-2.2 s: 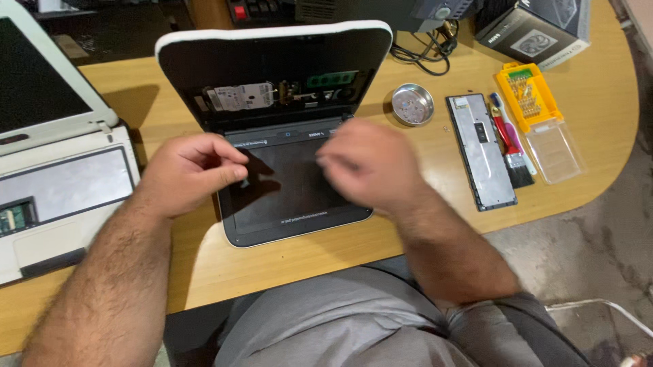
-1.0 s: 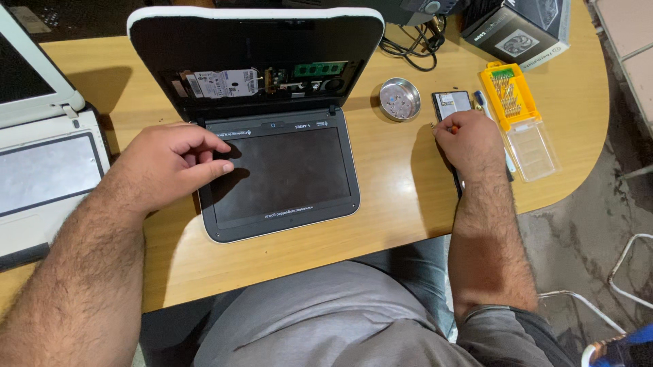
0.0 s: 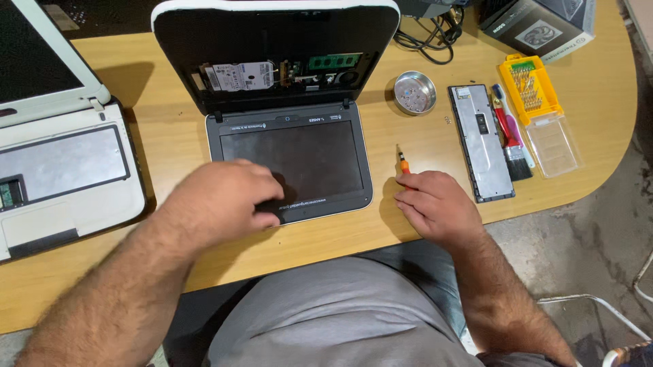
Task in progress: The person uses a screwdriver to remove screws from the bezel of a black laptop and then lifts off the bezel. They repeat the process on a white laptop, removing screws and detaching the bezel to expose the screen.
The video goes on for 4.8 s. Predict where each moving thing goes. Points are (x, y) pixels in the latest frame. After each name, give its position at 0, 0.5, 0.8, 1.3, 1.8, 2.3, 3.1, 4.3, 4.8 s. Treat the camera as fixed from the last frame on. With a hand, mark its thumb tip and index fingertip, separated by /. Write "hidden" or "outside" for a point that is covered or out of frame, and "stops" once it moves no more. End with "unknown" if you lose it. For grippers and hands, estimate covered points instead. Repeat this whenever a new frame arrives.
left hand: (273, 225)/(272, 204) (292, 227)/(297, 204) (296, 221)/(300, 204) (304, 225)/(291, 204) (312, 225)/(294, 202) (302, 226)/(296, 203) (291, 229)/(277, 213) (237, 198)/(217, 192) (258, 211)/(215, 190)
right hand: (396, 203)/(395, 195) (355, 224)/(348, 209) (335, 217)/(333, 197) (325, 222)/(324, 197) (326, 225)/(328, 202) (360, 213)/(361, 184) (350, 180)/(357, 167) (297, 233)/(309, 205) (297, 236)/(308, 205)

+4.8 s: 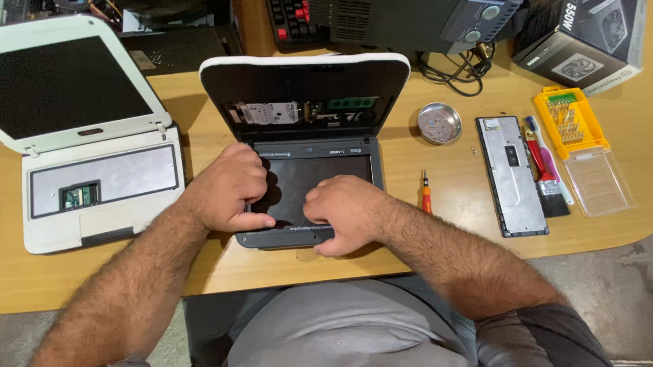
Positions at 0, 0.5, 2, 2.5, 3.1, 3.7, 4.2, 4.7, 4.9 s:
black screen bezel: (309, 197) (307, 197) (354, 250) (373, 247) (435, 182) outside (567, 169) (485, 190) (482, 185)
left hand: (280, 224)/(246, 203) (273, 231)/(244, 208) (265, 248)/(305, 182) (302, 180)/(311, 185) (285, 194)/(313, 169) (291, 187)/(308, 173) (388, 221)/(409, 201) (433, 220)/(440, 225) (428, 216)/(433, 221)
right hand: (315, 251)/(328, 224) (315, 257)/(304, 228) (387, 327)/(365, 288) (459, 327)/(445, 287) (554, 257)/(533, 262) outside outside/(649, 250) (610, 218)/(624, 205) (589, 225)/(624, 193)

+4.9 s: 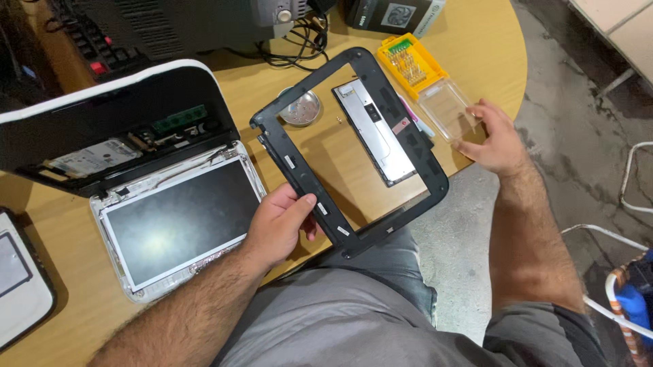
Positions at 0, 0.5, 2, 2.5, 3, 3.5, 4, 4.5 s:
black screen bezel: (349, 151) (357, 161) (356, 143) (482, 76) (472, 99) (464, 89) (463, 82) (452, 82)
yellow screwdriver bit case with clear lid: (428, 87) (450, 94) (469, 35) (469, 35) (469, 35) (469, 35) (480, 28) (474, 30)
left hand: (312, 199)/(319, 201) (321, 204)/(326, 208) (324, 210)/(332, 204) (330, 213)/(340, 212) (330, 213)/(342, 212) (329, 213)/(339, 210) (331, 217)/(341, 217) (329, 245)/(335, 233)
right hand: (457, 149)/(471, 112) (463, 152)/(484, 142) (423, 204)/(412, 191) (510, 122)/(504, 113) (513, 132)/(504, 128) (505, 127)/(494, 135) (498, 115)/(497, 122) (485, 115)/(501, 99)

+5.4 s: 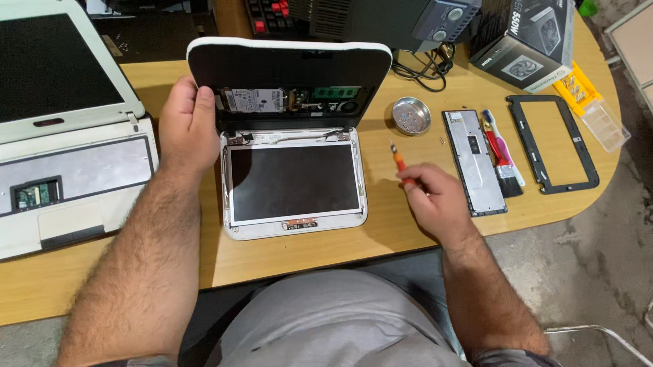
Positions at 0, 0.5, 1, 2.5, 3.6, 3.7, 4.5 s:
orange-handled screwdriver: (402, 167) (331, 163) (333, 163) (377, 127) stops
left hand: (199, 87)/(214, 83) (203, 85)/(218, 105) (202, 84)/(215, 106) (283, 153)/(283, 144) (288, 166)/(288, 153) stops
right hand: (405, 183)/(397, 174) (332, 165)/(330, 156) (329, 167)/(327, 158) (368, 123)/(374, 112) (375, 121)/(381, 109) (377, 120)/(383, 111) (387, 116)/(377, 107)

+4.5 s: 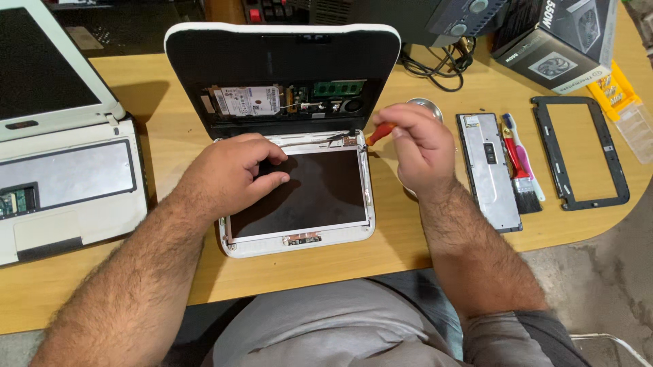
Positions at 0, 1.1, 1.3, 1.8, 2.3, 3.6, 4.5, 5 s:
orange-handled screwdriver: (379, 134) (375, 140) (376, 135) (374, 140) (372, 141) (376, 137) (351, 163) hidden
left hand: (282, 176)/(282, 161) (282, 178)/(280, 163) (282, 177)/(280, 163) (283, 177)/(281, 163) (282, 178)/(281, 164) (282, 178)/(282, 164) (317, 187)/(318, 173) (313, 178)/(318, 176)
right hand: (393, 126)/(381, 115) (375, 134)/(376, 124) (391, 129)/(378, 117) (372, 135)/(373, 119) (374, 131)/(375, 123) (383, 131)/(377, 122) (374, 155)/(380, 149) (382, 151)/(392, 148)

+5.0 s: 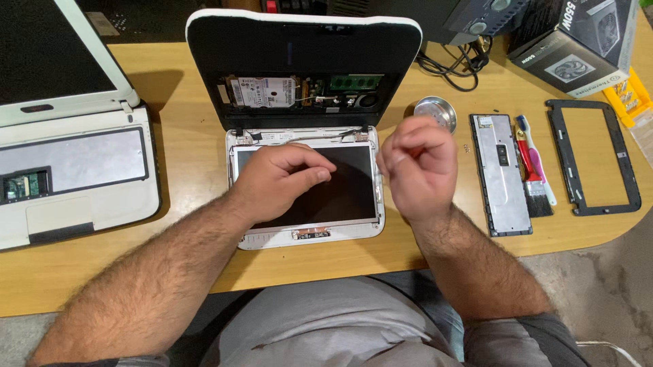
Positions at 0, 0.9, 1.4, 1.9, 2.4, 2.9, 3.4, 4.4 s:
left hand: (325, 173)/(329, 171) (333, 181)/(335, 176) (328, 183)/(331, 181) (329, 184)/(338, 179) (331, 194)/(339, 181) (315, 180)/(321, 163) (314, 180)/(319, 164) (214, 141)/(223, 137)
right hand: (396, 148)/(407, 145) (336, 174)/(334, 175) (337, 181)/(334, 180) (338, 174)/(340, 176) (345, 171)/(349, 171) (478, 142)/(477, 140) (463, 141)/(467, 144) (335, 168)/(336, 134)

